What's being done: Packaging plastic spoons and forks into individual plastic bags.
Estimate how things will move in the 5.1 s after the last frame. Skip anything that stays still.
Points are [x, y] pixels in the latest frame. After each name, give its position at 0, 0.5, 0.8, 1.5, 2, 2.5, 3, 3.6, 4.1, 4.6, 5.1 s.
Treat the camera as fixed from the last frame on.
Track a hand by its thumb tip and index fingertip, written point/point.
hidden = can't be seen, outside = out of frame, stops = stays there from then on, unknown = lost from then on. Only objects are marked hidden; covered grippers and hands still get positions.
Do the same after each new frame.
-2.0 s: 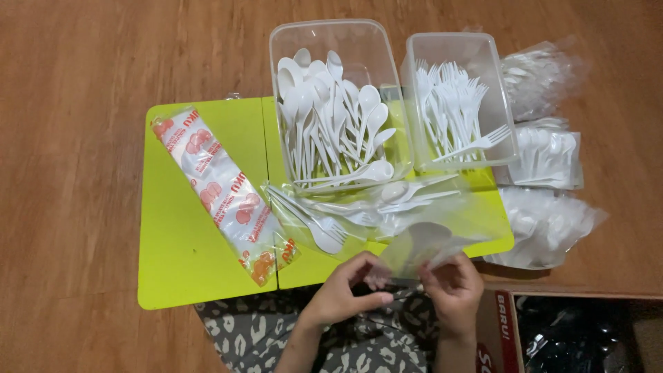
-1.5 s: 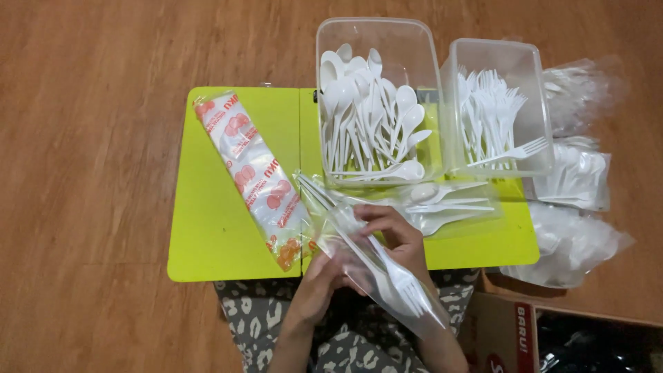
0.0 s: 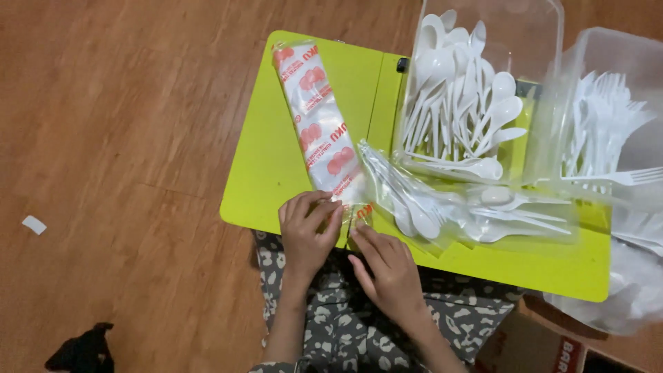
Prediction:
red-printed pack of plastic bags: [321, 130] [317, 129] [316, 128] [315, 135] [321, 154] stops
small clear plastic bag: hidden hidden hidden [352, 252] [386, 308] [395, 225] [301, 169] [300, 168] [515, 204] [529, 207] [527, 201]
small clear plastic bag: hidden hidden hidden hidden hidden hidden [309, 182] [340, 159] stops
left hand: [340, 210]/[337, 205] [340, 211]/[339, 211] [339, 215]/[337, 216] [331, 210]/[331, 206] [375, 270]/[381, 249] [394, 226]/[382, 200] [292, 134]/[293, 122] [296, 117]/[308, 93] [544, 185]/[564, 152] [576, 156]/[592, 131] [580, 160]/[601, 111]
right hand: [353, 261]/[354, 230] [334, 257]/[339, 217] [329, 238]/[333, 203] [360, 289]/[358, 280] [414, 300]/[411, 294] [528, 246]/[537, 218] [603, 243]/[626, 230] [559, 147]/[573, 135] [564, 150]/[575, 147] outside outside

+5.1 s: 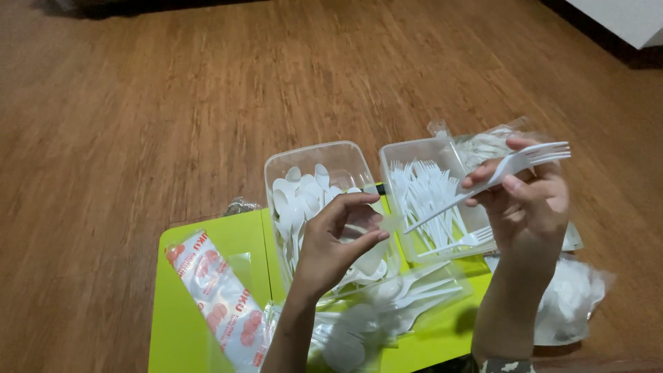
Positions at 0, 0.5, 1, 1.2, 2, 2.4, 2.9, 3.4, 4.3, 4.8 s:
small clear plastic bag: [365, 288] [364, 294] [363, 296] [363, 296] [364, 293] [364, 293] [361, 295] [361, 294] [354, 257] [353, 256]
white plastic fork: [490, 181] [480, 181] [465, 184] [461, 184] [473, 177] [461, 182] [467, 184] [460, 184] [409, 162] [409, 167]
left hand: [385, 240]/[377, 202] [389, 249]/[380, 199] [391, 253]/[383, 203] [392, 254]/[383, 204] [376, 235]/[375, 222] [390, 250]/[377, 230] [391, 253]/[374, 228] [389, 247]/[363, 227] [367, 232]/[362, 220] [369, 233]/[359, 213]
right hand: [510, 184]/[512, 139] [497, 184]/[510, 139] [486, 186]/[489, 142] [482, 186]/[485, 141] [493, 178]/[516, 135] [478, 184]/[492, 139] [485, 184]/[497, 136] [476, 181]/[490, 138] [416, 153]/[425, 129] [417, 153]/[424, 126]

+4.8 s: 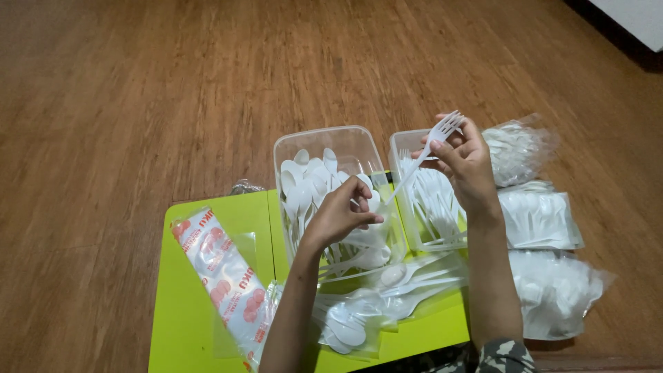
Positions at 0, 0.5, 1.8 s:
white plastic fork: [423, 156] [425, 152] [382, 181]
right hand: [433, 142]/[441, 116] [437, 140]/[448, 115] [386, 177]/[395, 152]

